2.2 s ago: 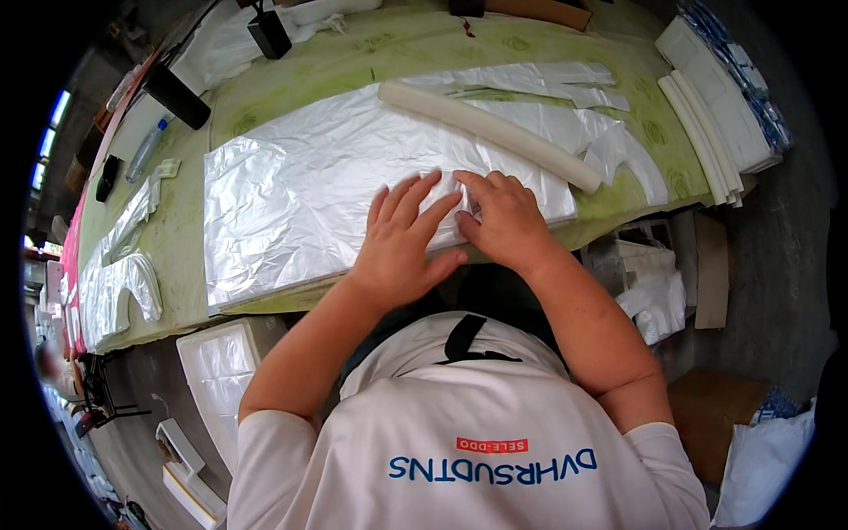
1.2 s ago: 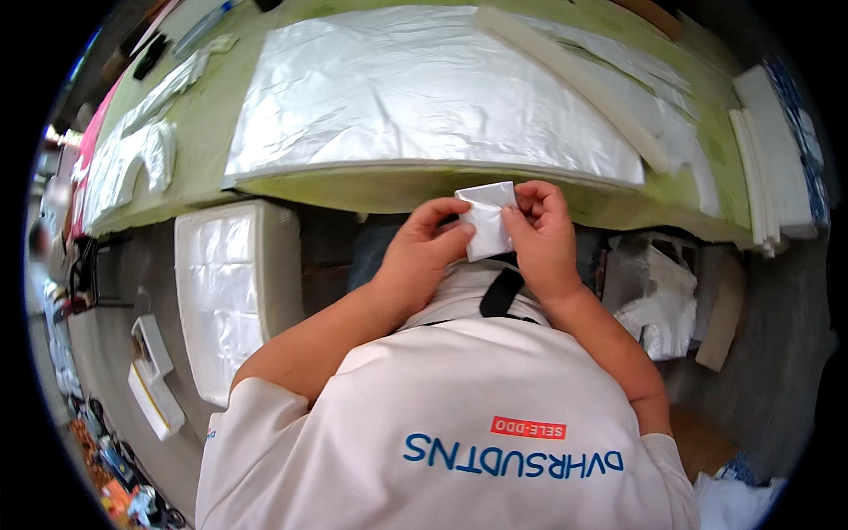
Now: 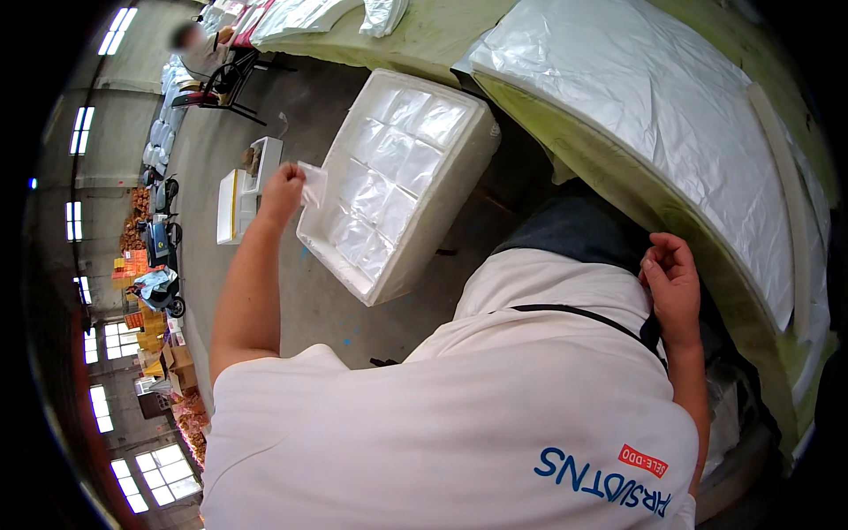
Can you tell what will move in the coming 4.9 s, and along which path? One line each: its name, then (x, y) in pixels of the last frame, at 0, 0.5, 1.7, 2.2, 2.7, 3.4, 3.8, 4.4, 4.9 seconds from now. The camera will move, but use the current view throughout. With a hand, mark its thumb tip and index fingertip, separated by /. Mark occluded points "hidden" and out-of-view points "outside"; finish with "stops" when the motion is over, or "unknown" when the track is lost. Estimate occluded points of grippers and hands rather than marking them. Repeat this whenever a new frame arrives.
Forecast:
white roller tube: (792, 205) (792, 205) (759, 219) (766, 218) (766, 218) (766, 218) (766, 218) (764, 202) (730, 170)
folded white plastic apron: (311, 184) (347, 232) hidden hidden hidden hidden hidden hidden hidden
white plastic apron: (682, 122) (682, 122) (682, 122) (693, 161) (702, 175) (713, 170) (659, 138) (693, 149) (682, 146)
left hand: (301, 182)/(307, 179) (325, 221)/(330, 218) (734, 242)/(759, 222) (766, 290)/(773, 272) (783, 261)/(778, 248) (813, 172)/(804, 157) (650, 52)/(648, 26) (720, 192)/(743, 156) (721, 196)/(738, 157)
right hand: (646, 262)/(649, 237) (650, 265)/(653, 245) (701, 291)/(742, 274) (707, 315)/(725, 301) (762, 323)/(779, 312) (790, 273)/(811, 255) (798, 278)/(814, 269) (726, 260)/(745, 237) (735, 240)/(754, 222)

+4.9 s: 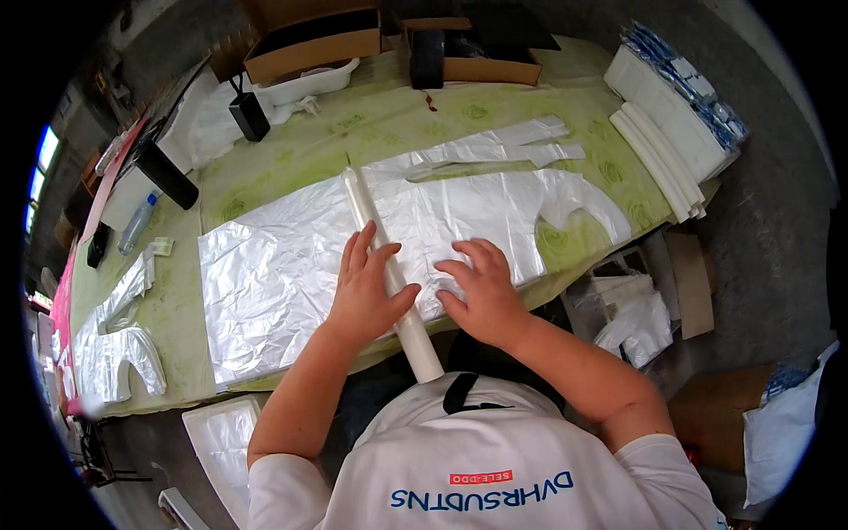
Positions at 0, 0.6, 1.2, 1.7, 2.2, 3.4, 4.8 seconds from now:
white roller tube: (390, 272) (381, 272) (377, 274) (311, 293) (244, 310) (221, 332) (399, 321)
white plastic apron: (378, 252) (372, 243) (363, 244) (302, 269) (239, 286) (221, 294) (382, 303)
left hand: (407, 285)/(390, 248) (400, 303)/(381, 255) (399, 274)/(409, 252) (359, 341)/(350, 300) (266, 338)/(240, 305) (236, 337)/(207, 318) (412, 353)/(375, 314)
right hand: (444, 292)/(441, 267) (433, 191)/(447, 149) (370, 302)/(353, 279) (435, 376)/(423, 369) (449, 374)/(438, 368) (447, 375)/(438, 369) (432, 385)/(419, 332)

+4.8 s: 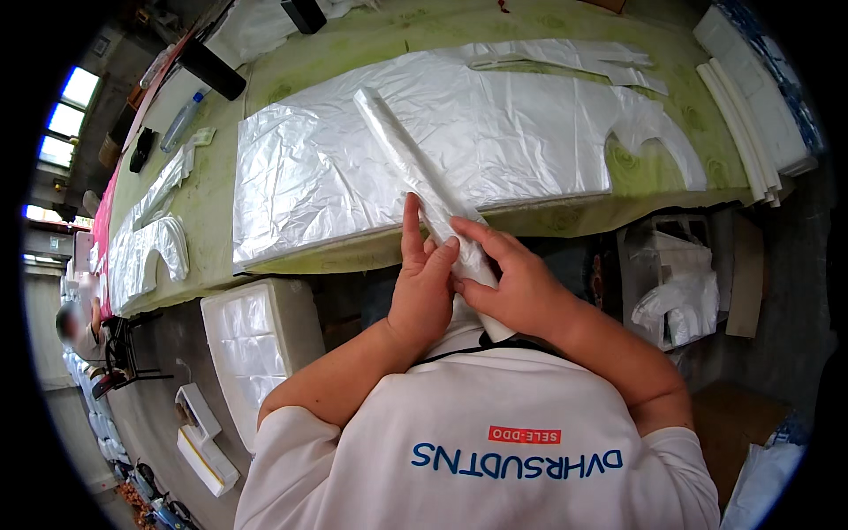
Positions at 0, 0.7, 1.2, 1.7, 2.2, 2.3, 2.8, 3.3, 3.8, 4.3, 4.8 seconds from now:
white roller tube: (435, 205) (457, 199) (480, 201) (475, 195) (533, 270) (569, 324) (543, 203) (495, 85) (503, 90) stops
white plastic apron: (421, 185) (440, 179) (469, 192) (463, 187) (441, 171) (438, 173) (432, 179) (441, 194) (435, 165) (419, 166) (444, 219)
left hand: (445, 248)/(413, 201) (504, 272)/(466, 201) (397, 117)/(387, 119) (393, 99)/(393, 104) (384, 102)/(373, 100) (384, 97)/(372, 93) (440, 257)/(450, 182) (425, 239)/(461, 199) (428, 216)/(410, 160) (446, 214)/(419, 144) (423, 249)/(456, 201)
right hand: (460, 288)/(457, 224) (505, 297)/(504, 229) (540, 309)/(540, 240) (525, 288)/(530, 219) (613, 387)/(617, 349) (622, 392)/(626, 360) (617, 287)/(624, 247) (544, 141)/(543, 100) (448, 179)/(447, 174) (429, 166)/(438, 162) (474, 244)/(469, 216)

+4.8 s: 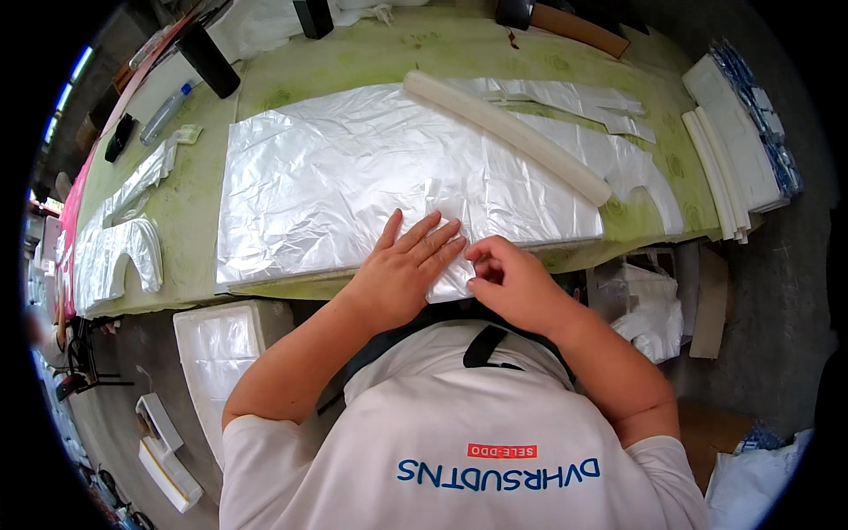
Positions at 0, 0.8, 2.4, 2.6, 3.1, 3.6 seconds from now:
white plastic apron: (445, 254) (450, 211) (447, 306) (450, 297) (401, 243) (411, 254)
left hand: (420, 281)/(458, 236) (431, 222)/(419, 224) (418, 275)/(432, 271) (418, 297)/(418, 282) (396, 284)/(387, 251) (417, 295)/(407, 257)
right hand: (475, 281)/(471, 254) (474, 222)/(481, 223) (457, 290)/(459, 271) (467, 277)/(473, 261) (418, 308)/(431, 238) (444, 277)/(451, 262)

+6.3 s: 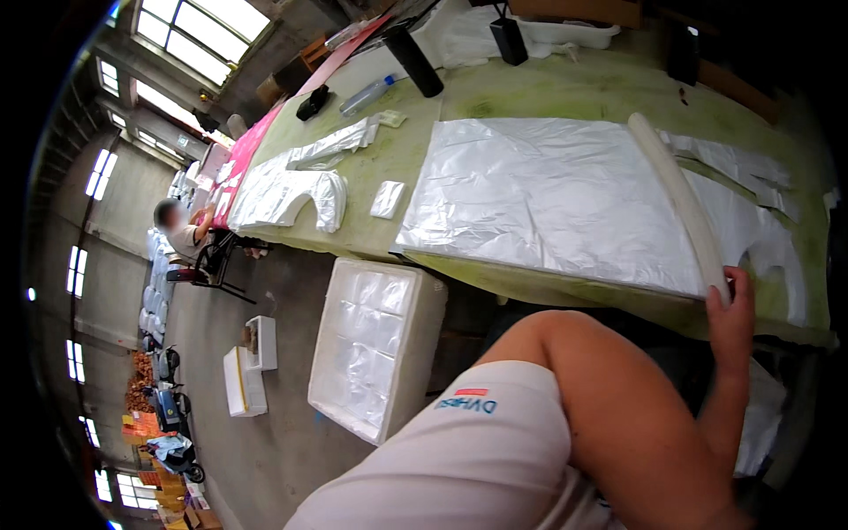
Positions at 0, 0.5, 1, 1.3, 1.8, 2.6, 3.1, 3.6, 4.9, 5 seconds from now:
white roller tube: (686, 201) (672, 235) (648, 229) (645, 237) (645, 237) (645, 237) (645, 237) (645, 237) (606, 232) (611, 233)
white plastic apron: (583, 199) (583, 199) (583, 199) (583, 199) (615, 237) (635, 224) (639, 221) (586, 228) (597, 219) (603, 217)
right hand: (716, 291)/(726, 271) (656, 327)/(679, 287) (626, 336)/(650, 292) (667, 327)/(684, 302) (702, 324)/(714, 305) (761, 224)/(785, 205) (764, 248)/(777, 223) (754, 278)/(757, 261) (627, 226)/(632, 191) (623, 200)/(627, 168)

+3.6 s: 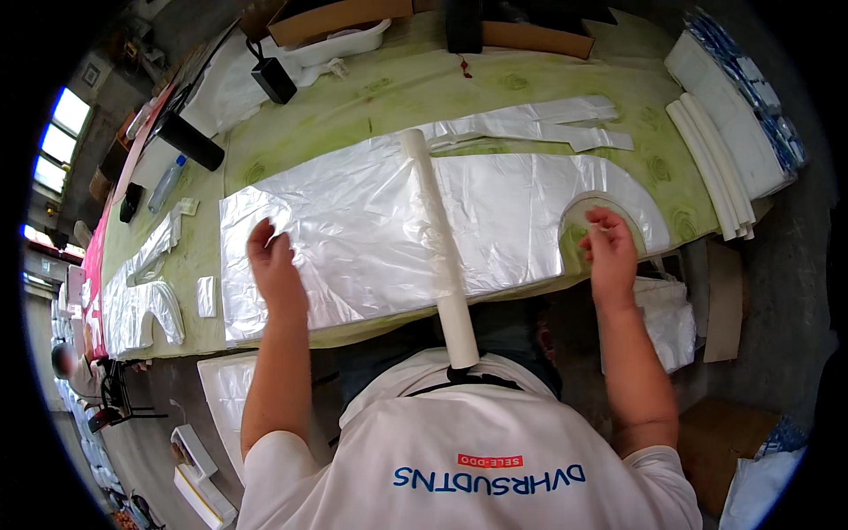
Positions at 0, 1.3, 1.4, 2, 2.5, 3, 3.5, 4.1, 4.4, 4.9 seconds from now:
white roller tube: (439, 245) (401, 253) (408, 251) (391, 258) (392, 252) (363, 266) (319, 269) (268, 279) (244, 288) (250, 284)
white plastic apron: (404, 232) (402, 226) (409, 220) (397, 226) (398, 220) (375, 227) (331, 231) (275, 246) (246, 258) (262, 243)
left hand: (284, 237)/(268, 221) (391, 278)/(400, 248) (395, 278)/(410, 252) (398, 279)/(388, 255) (386, 263)/(380, 249) (355, 273)/(359, 255) (291, 274)/(281, 261) (294, 297)/(273, 260) (262, 307)/(234, 275) (264, 308)/(238, 276)
right hand: (591, 230)/(590, 212) (423, 236)/(417, 201) (414, 209)/(410, 175) (645, 161)/(666, 139) (408, 253)/(396, 203) (387, 322)/(374, 313) (376, 378)/(364, 373) (393, 373)/(378, 369) (413, 362)/(401, 357) (413, 362)/(402, 356)

